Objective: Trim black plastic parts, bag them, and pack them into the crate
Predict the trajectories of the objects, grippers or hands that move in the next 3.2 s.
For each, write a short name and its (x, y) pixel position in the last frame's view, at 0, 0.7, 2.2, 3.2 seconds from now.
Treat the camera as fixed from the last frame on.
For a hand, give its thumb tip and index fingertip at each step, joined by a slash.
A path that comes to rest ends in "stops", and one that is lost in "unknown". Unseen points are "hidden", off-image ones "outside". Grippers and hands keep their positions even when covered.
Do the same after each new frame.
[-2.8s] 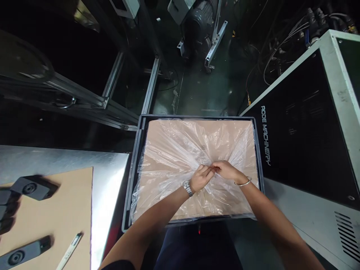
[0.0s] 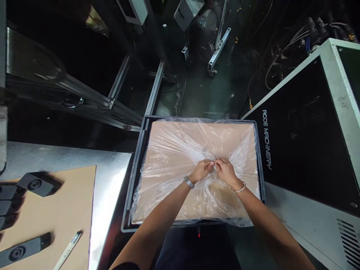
left hand: (216, 164)/(215, 166) (215, 165)/(216, 162) (212, 168)/(214, 168) (197, 178)/(198, 178)
right hand: (217, 164)/(214, 166) (212, 165)/(213, 164) (213, 159)/(214, 157) (253, 184)/(250, 181)

